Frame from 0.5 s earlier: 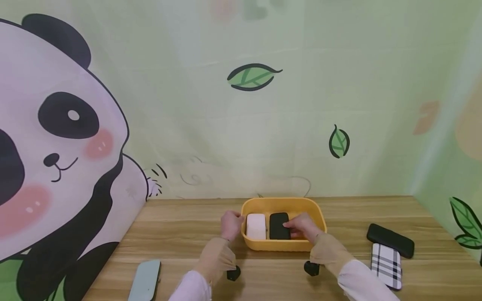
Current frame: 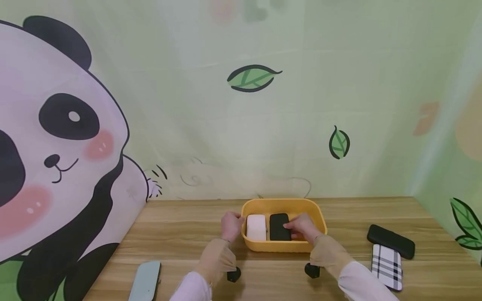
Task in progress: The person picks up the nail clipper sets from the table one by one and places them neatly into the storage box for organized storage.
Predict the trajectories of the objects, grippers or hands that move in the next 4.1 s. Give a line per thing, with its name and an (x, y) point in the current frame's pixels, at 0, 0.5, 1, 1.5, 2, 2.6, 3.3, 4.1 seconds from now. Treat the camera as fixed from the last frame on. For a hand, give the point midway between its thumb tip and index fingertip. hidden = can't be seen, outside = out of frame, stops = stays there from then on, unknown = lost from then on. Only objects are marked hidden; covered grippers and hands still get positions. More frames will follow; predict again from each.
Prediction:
left hand: (242, 212) (242, 212) (242, 211) (241, 212) (241, 212) (242, 209) (247, 200) (284, 205)
right hand: (279, 219) (280, 220) (280, 220) (280, 221) (287, 218) (288, 211) (299, 203) (326, 208)

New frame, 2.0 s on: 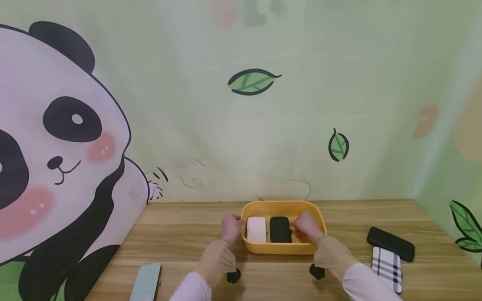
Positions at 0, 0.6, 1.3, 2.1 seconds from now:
left hand: (241, 214) (242, 211) (247, 202) (283, 207)
right hand: (287, 220) (288, 213) (299, 205) (326, 210)

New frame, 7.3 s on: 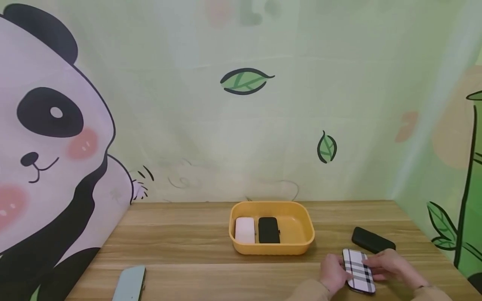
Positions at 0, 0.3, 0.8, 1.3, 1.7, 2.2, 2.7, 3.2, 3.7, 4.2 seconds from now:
plaid nail clipper case: (359, 271) (357, 270) (353, 269) (352, 266) (350, 263) (346, 258) (340, 253) (334, 249) (329, 244) (326, 241)

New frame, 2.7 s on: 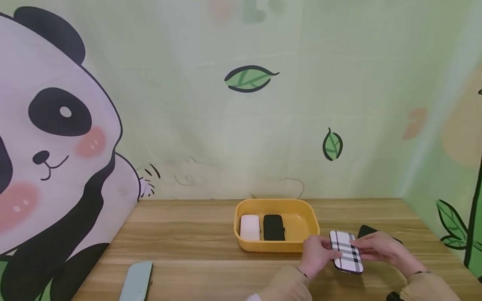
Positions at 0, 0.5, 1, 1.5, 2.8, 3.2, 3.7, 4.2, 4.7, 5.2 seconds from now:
plaid nail clipper case: (346, 252) (340, 247) (334, 242) (331, 239) (316, 227) (312, 224) (308, 223) (305, 220) stops
left hand: (328, 242) (322, 238) (317, 234) (313, 231) (300, 219) (296, 217) (293, 215) (289, 211) (280, 210) (266, 204)
right hand: (340, 238) (334, 233) (329, 229) (327, 226) (312, 215) (308, 214) (303, 212) (300, 210) stops

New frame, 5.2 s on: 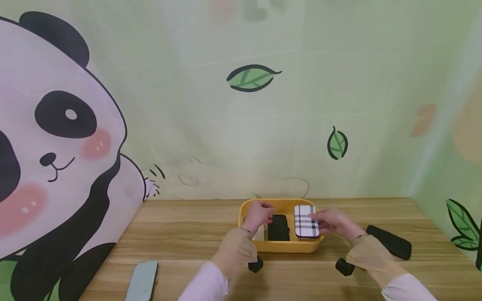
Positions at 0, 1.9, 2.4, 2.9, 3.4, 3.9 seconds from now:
left hand: (269, 204) (240, 209) (241, 213) stops

